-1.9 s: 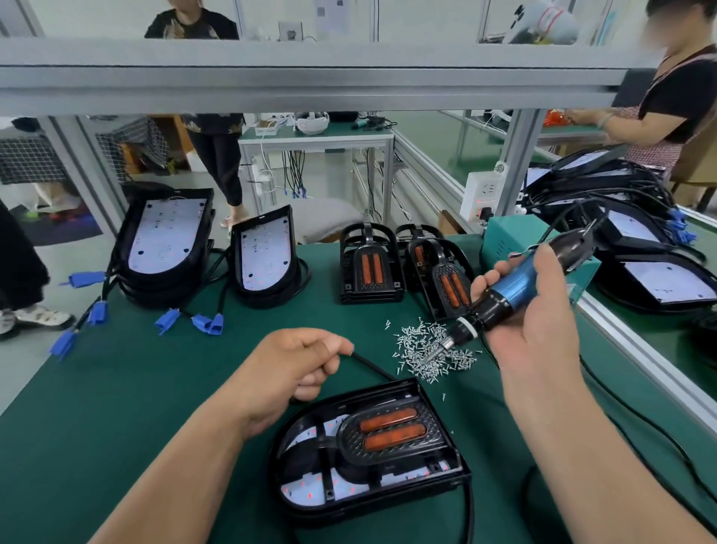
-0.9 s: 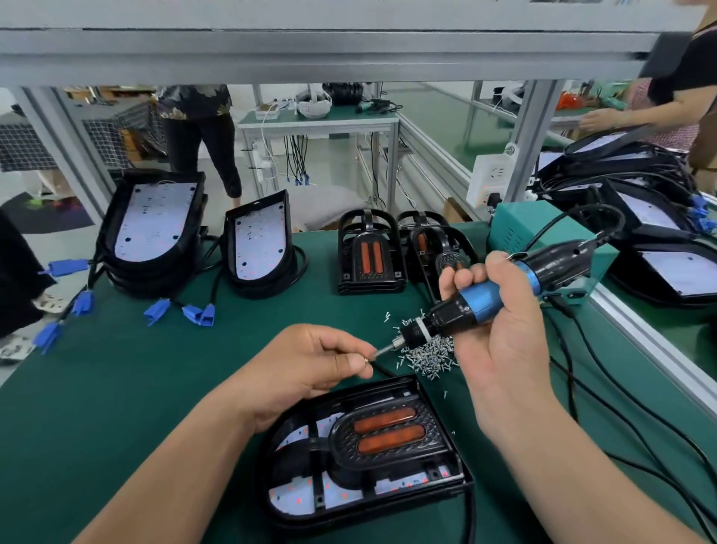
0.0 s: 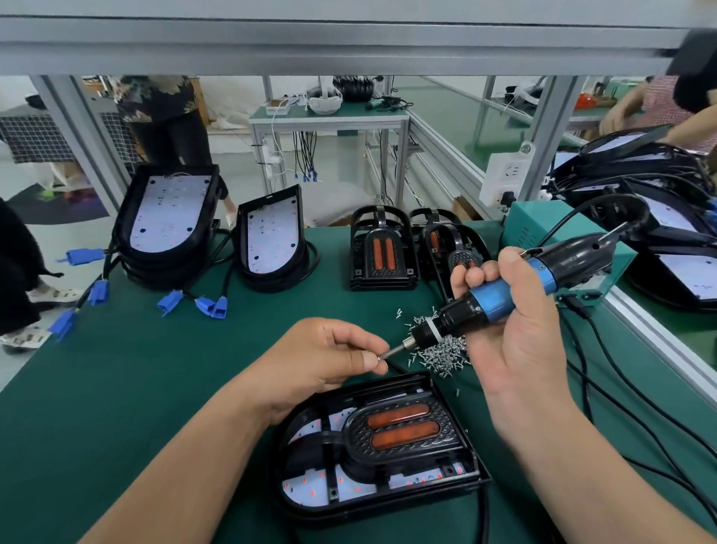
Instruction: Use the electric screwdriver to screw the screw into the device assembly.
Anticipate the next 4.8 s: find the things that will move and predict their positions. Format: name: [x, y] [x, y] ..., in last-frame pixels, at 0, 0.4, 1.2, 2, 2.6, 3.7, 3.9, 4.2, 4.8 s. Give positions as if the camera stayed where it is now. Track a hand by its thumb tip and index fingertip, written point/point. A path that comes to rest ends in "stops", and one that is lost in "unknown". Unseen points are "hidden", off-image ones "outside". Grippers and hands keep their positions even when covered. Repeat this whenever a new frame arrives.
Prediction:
blue and black electric screwdriver: [502, 296] [495, 300] [525, 288] [512, 284] [478, 268] [491, 286] [482, 280] [473, 274] [486, 282]
left hand: [376, 362]/[387, 350] [375, 362]/[383, 347] [392, 384]/[374, 396] [393, 387]/[374, 397] [394, 389]/[374, 398] [352, 333]/[353, 345] [354, 329]/[361, 345] [344, 347]/[365, 345] [355, 357]/[367, 351]
right hand: [493, 252]/[500, 263] [506, 253]/[494, 268] [513, 244]/[516, 254] [485, 245]/[484, 242] [436, 248]/[448, 254] [485, 241]/[487, 246] [478, 235]/[481, 241] [467, 231]/[471, 240] [482, 238]/[486, 248]

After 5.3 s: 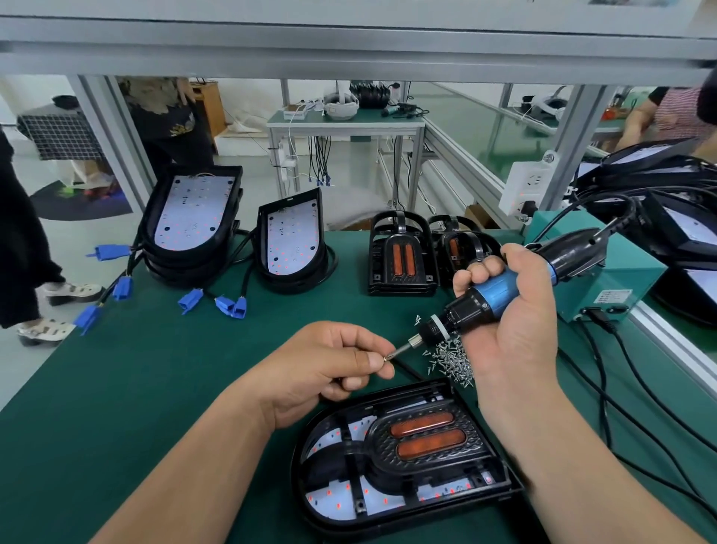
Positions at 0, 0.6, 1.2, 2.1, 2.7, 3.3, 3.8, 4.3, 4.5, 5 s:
blue and black electric screwdriver: [503, 289] [495, 288] [493, 288] [430, 302] [427, 303] [418, 309] [427, 308] [483, 292] [489, 292] [497, 290]
left hand: [379, 367]/[391, 358] [378, 364]/[384, 352] [362, 385]/[355, 401] [361, 400]/[345, 416] [360, 399]/[349, 413] [354, 400]/[342, 416] [358, 399]/[345, 417] [352, 363]/[369, 362] [362, 347]/[358, 357] [363, 360]/[373, 361]
right hand: [498, 247]/[501, 256] [499, 246]/[493, 259] [485, 244]/[486, 253] [399, 276]/[399, 261] [399, 280]/[398, 263] [381, 290]/[384, 269] [401, 290]/[397, 265] [483, 249]/[481, 252] [491, 249]/[490, 255] [497, 246]/[498, 254]

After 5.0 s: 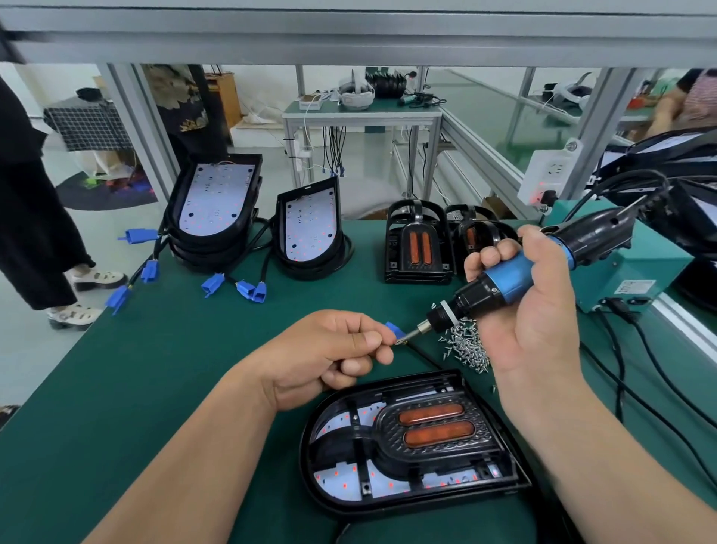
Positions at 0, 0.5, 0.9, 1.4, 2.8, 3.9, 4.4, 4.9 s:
blue and black electric screwdriver: [515, 276] [516, 276] [510, 278] [506, 274] [462, 314] [435, 336] [475, 312] [517, 282]
black lamp assembly with orange reflectors: [412, 443] [412, 443] [412, 443] [412, 443] [413, 455] [411, 458] [413, 453] [404, 445]
left hand: [380, 344]/[390, 345] [383, 355]/[395, 346] [383, 355]/[394, 348] [382, 356]/[392, 346] [400, 384]/[385, 401] [395, 389]/[376, 380] [406, 367]/[386, 390] [359, 330]/[374, 313]
right hand: [517, 232]/[518, 240] [518, 231]/[518, 238] [511, 233]/[510, 239] [509, 229]/[505, 241] [430, 280]/[420, 269] [403, 328]/[394, 303] [457, 266]/[443, 250] [516, 237]/[515, 244]

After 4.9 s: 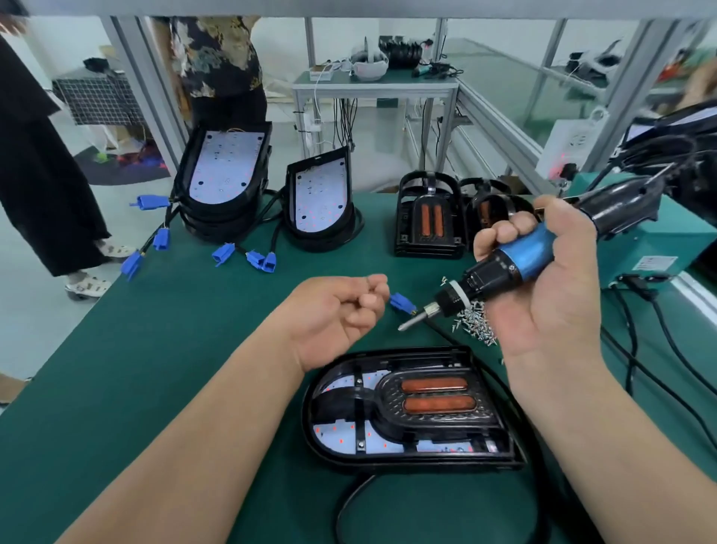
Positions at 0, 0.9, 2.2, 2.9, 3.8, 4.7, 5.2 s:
blue and black electric screwdriver: [532, 251] [561, 226] [556, 225] [649, 241] hidden [678, 328] [696, 344]
left hand: [368, 300]/[383, 284] [388, 307]/[402, 308] [402, 324]/[401, 306] [419, 331]/[406, 348] [426, 340]/[402, 351] stops
right hand: [535, 204]/[533, 211] [548, 205]/[549, 212] [530, 213]/[528, 224] [594, 203]/[586, 218] [601, 232]/[586, 219] [598, 276]/[557, 253] [580, 280]/[530, 249]

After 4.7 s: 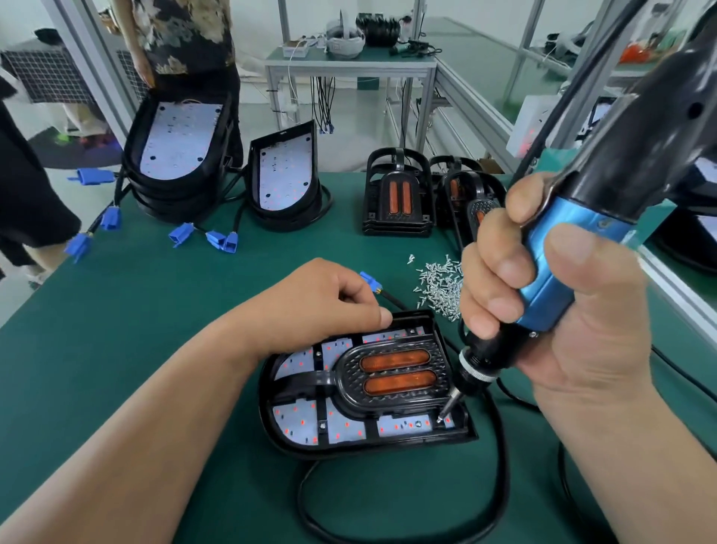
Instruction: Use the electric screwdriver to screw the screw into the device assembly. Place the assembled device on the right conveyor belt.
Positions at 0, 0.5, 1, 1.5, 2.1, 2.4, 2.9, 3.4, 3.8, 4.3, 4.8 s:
blue and black electric screwdriver: [569, 258] [557, 263] [595, 230] [576, 270] [581, 307] [582, 292] stops
black lamp assembly with orange reflectors: [367, 385] [368, 386] [362, 381] [360, 378] [359, 380] [361, 378] [368, 345] [387, 347] [357, 287] [383, 264] [463, 220]
left hand: [387, 318]/[365, 328] [388, 319]/[366, 330] [384, 312]/[366, 326] [384, 310]/[363, 325] [387, 314]/[368, 323] [381, 317]/[370, 322] [365, 279]/[354, 289] [375, 276]/[333, 292] [320, 241]/[293, 268] [340, 224]/[349, 256] [335, 223]/[376, 261]
right hand: [533, 233]/[502, 216] [519, 240]/[478, 213] [602, 174]/[569, 200] [548, 222]/[551, 256] [540, 265]/[582, 280] [538, 234]/[545, 228] [438, 307]/[460, 311] [432, 274]/[414, 277] [479, 235]/[453, 246] [417, 262]/[428, 216] [525, 209]/[515, 162]

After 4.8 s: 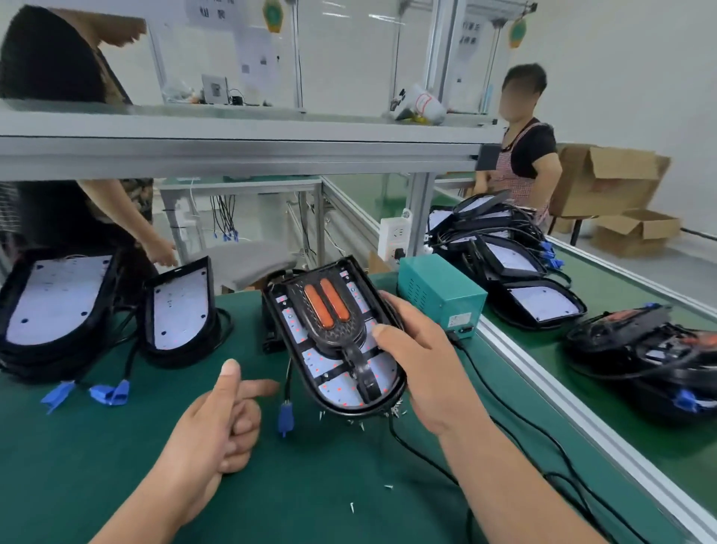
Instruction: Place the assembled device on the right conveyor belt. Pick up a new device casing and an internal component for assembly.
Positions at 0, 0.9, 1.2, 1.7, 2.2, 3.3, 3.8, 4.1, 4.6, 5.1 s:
black lamp assembly with orange reflectors: [339, 338] outside [714, 328] [688, 332] hidden hidden hidden hidden hidden hidden
black casing with white LED board: [180, 310] [180, 310] [180, 310] [180, 310] [180, 310] [182, 308] [207, 288] [202, 308] [287, 414] [288, 457]
left hand: [230, 362]/[275, 385] [237, 358]/[274, 387] [234, 359]/[271, 387] [249, 366]/[275, 393] [256, 400]/[270, 398] [210, 391]/[229, 380] [195, 348]/[203, 369] [201, 371]/[212, 358] [222, 405]/[205, 429] [221, 386]/[211, 433]
right hand: [377, 328]/[362, 295] outside outside outside [529, 319]/[525, 304] [221, 304]/[224, 306] [239, 316]/[238, 297] [269, 288]/[242, 300] [315, 265]/[263, 311] [315, 394]/[315, 395]

